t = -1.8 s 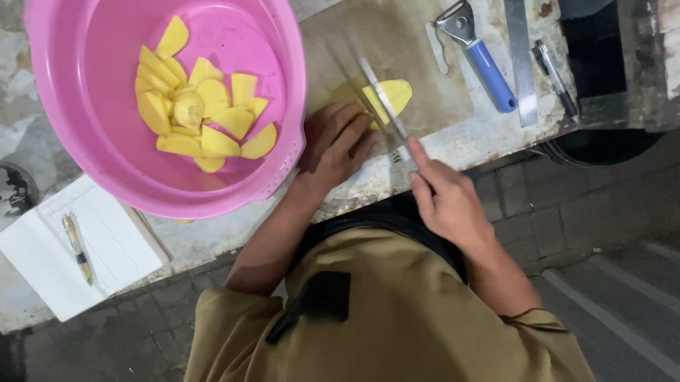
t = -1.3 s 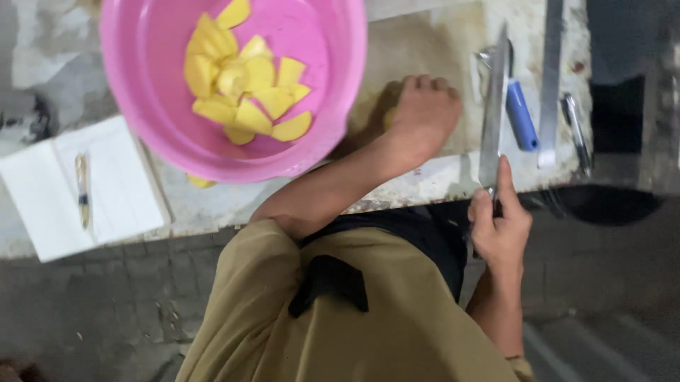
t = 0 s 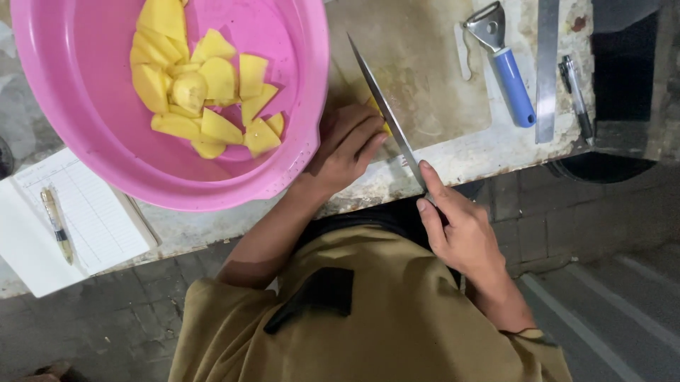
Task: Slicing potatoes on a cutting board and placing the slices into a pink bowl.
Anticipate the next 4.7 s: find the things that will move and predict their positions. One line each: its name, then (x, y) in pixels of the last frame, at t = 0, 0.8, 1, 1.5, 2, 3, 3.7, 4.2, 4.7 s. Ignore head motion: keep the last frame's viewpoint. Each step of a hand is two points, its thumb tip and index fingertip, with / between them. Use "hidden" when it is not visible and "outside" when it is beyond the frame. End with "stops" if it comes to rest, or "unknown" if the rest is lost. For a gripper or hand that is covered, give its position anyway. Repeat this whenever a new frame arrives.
kitchen knife: (399, 136) (389, 131) (384, 117) (387, 121) (391, 134) (485, 122) (422, 144) (384, 143) (379, 137)
small peeled potato chunk: (377, 115) (377, 106) (377, 102) (371, 106) (368, 112) (362, 121) (362, 121) (367, 122) (361, 116)
left hand: (387, 136)/(385, 123) (385, 120)/(384, 117) (385, 122)/(385, 113) (390, 136)/(383, 125) (396, 146)/(398, 138) (424, 136)/(438, 113) (374, 186)/(371, 173) (367, 137)/(366, 122) (360, 132)/(363, 115)
right hand: (424, 204)/(423, 166) (416, 190)/(404, 153) (409, 176)/(398, 141) (408, 172)/(402, 136) (412, 190)/(407, 157) (474, 182)/(505, 148) (432, 203)/(441, 169) (406, 209)/(405, 173) (401, 208)/(398, 172)

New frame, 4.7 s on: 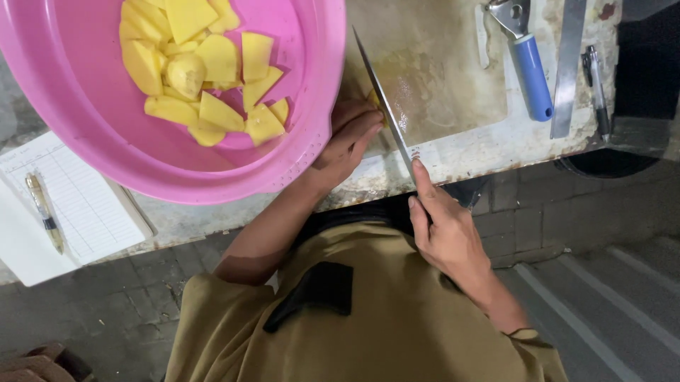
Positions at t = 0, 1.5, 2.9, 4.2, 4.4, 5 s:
kitchen knife: (395, 129) (396, 132) (451, 124) (419, 101) (419, 96) (480, 77)
small peeled potato chunk: (376, 106) (381, 111) (394, 130) hidden hidden hidden
large peeled potato: (167, 202) (167, 202) (167, 202) (143, 201) (198, 200) (363, 197)
left hand: (379, 126)/(383, 107) (386, 124)/(379, 104) (383, 152)/(398, 127) (184, 200)/(109, 172) (181, 175)/(114, 163) (366, 229)/(361, 170)
right hand: (415, 205)/(414, 168) (418, 200)/(420, 163) (454, 189)/(467, 157) (430, 166)/(444, 128) (430, 163)/(447, 125) (465, 148)/(504, 102)

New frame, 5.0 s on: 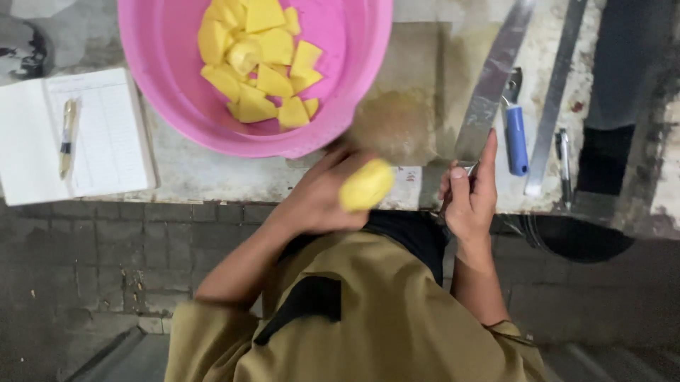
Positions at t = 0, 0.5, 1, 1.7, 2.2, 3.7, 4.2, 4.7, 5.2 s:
kitchen knife: (480, 115) (456, 149) (435, 141) (424, 136) (414, 115) (419, 148) (416, 144) (411, 133) (407, 124)
large peeled potato: (367, 186) (426, 111) (419, 103) (419, 91) (420, 75) (414, 118) (415, 105) (412, 105) (408, 117)
left hand: (363, 213)/(374, 157) (410, 140)/(425, 83) (412, 140)/(411, 94) (413, 129)/(405, 94) (412, 117)/(412, 82) (411, 142)/(409, 119) (415, 128)/(416, 109) (411, 131)/(412, 109) (408, 140)/(409, 116)
right hand: (458, 170)/(495, 138) (450, 211)/(471, 178) (440, 206)/(451, 169) (432, 213)/(438, 163) (419, 175)/(422, 134) (430, 208)/(432, 171) (436, 204)/(431, 164) (430, 191)/(421, 149) (423, 180)/(419, 137)

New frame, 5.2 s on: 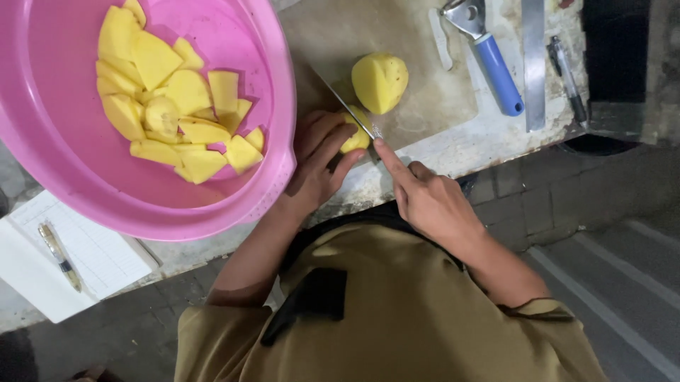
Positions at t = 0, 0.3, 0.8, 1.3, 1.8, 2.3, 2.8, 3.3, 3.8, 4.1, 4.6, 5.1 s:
kitchen knife: (361, 125) (367, 132) (336, 160) (421, 150) (380, 163) (382, 161) (370, 144) (358, 125) (363, 152) (313, 176) (411, 158) (375, 167)
large peeled potato: (354, 133) (353, 145) (343, 156) (333, 166) (349, 149) (356, 134) (356, 126) (352, 131) (346, 146) (342, 155) (334, 172) (351, 143)
potato slice: hidden hidden (351, 89) (103, 48) stops
potato slice: hidden hidden hidden hidden hidden hidden hidden (353, 113) (336, 129) (257, 117) (112, 110) (112, 110)
left hand: (366, 154)/(356, 128) (372, 168)/(361, 143) (366, 210)/(341, 168) (165, 209)/(127, 202) (372, 177)/(361, 155) (363, 152)/(356, 134) (361, 147)/(355, 126) (360, 156)/(351, 133) (382, 230)/(376, 204) (303, 183)/(255, 154) (316, 199)/(305, 192) (364, 164)/(358, 149)
right hand: (402, 179)/(379, 138) (406, 190)/(387, 156) (393, 209)/(366, 205) (444, 223)/(444, 195) (418, 229)/(408, 194) (420, 221)/(403, 184) (406, 199)/(391, 162) (394, 179)/(379, 144) (410, 208)/(386, 193) (388, 209)/(348, 214) (436, 224)/(438, 185) (414, 230)/(399, 196)

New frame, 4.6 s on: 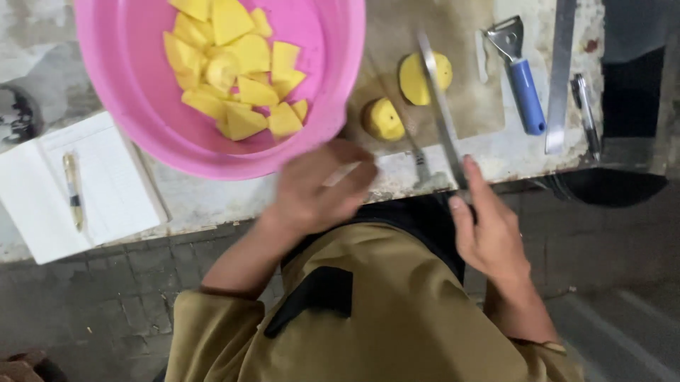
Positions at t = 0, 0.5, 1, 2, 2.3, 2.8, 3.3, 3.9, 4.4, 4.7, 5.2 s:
kitchen knife: (446, 133) (410, 139) (407, 136) (426, 104) (401, 115) (428, 132) (424, 148) (409, 144) (403, 133) (394, 126) (429, 126)
large peeled potato: (384, 120) (392, 114) (393, 106) (381, 121) (381, 121) (381, 121) (383, 122) (388, 122) (383, 120) (383, 124) (388, 116)
potato slice: hidden hidden (402, 88) (424, 95) (390, 84) (280, 49) (185, 19) stops
left hand: (358, 147)/(355, 130) (404, 130)/(402, 115) (405, 110)/(403, 98) (413, 148)/(411, 125) (419, 159)/(412, 122) (207, 56)/(175, 6) (401, 160)/(405, 150) (400, 116)/(399, 104) (400, 109)/(398, 96) (398, 117)/(396, 103) (410, 133)/(422, 108)
right hand: (459, 200)/(468, 160) (436, 205)/(429, 167) (436, 198)/(425, 155) (445, 172)/(437, 134) (435, 174)/(416, 150) (451, 197)/(450, 178) (440, 212)/(441, 178) (439, 207)/(430, 172) (425, 190)/(417, 150) (419, 184)/(409, 145) (448, 186)/(435, 151)

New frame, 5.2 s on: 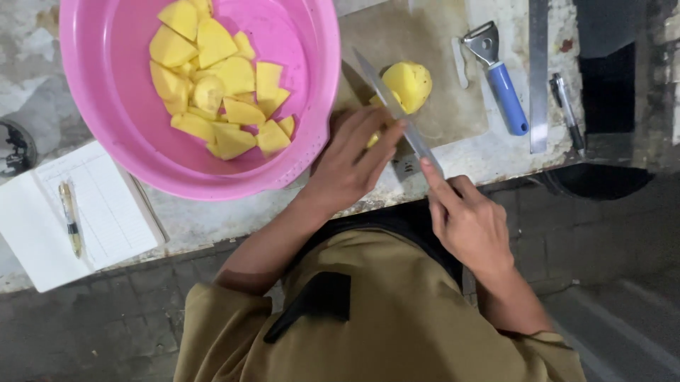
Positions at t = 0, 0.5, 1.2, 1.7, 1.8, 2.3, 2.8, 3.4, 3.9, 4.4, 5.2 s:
kitchen knife: (412, 136) (476, 158) (396, 162) (400, 147) (408, 141) (409, 135) (396, 119) (394, 117) (410, 139) (480, 152) (445, 136)
large peeled potato: (374, 127) (370, 131) (365, 137) (377, 118) (384, 112) (389, 107) (387, 104) (383, 108) hidden hidden (377, 115)
potato slice: (391, 101) (398, 95) (301, 48) (223, 9) (223, 9) (223, 9) (223, 9) (223, 9) (223, 9) (223, 9) hidden
potato slice: hidden hidden hidden hidden hidden hidden hidden (396, 98) (396, 98) (403, 107) (220, 41)
left hand: (393, 146)/(402, 121) (396, 134)/(387, 90) (368, 156)/(369, 142) (382, 124)/(378, 106) (386, 120)/(384, 103) (395, 111)/(395, 96) (390, 110)/(391, 97) (391, 127)/(387, 104) (398, 152)/(405, 135) (410, 134)/(394, 78) (269, 160)/(260, 142)
right hand: (435, 192)/(420, 160) (475, 218)/(492, 184) (418, 218)/(416, 181) (419, 206)/(417, 171) (426, 204)/(424, 169) (428, 195)/(423, 159) (418, 178)/(409, 139) (418, 171)/(405, 138) (436, 197)/(422, 174) (475, 202)/(490, 171) (452, 197)/(465, 165)

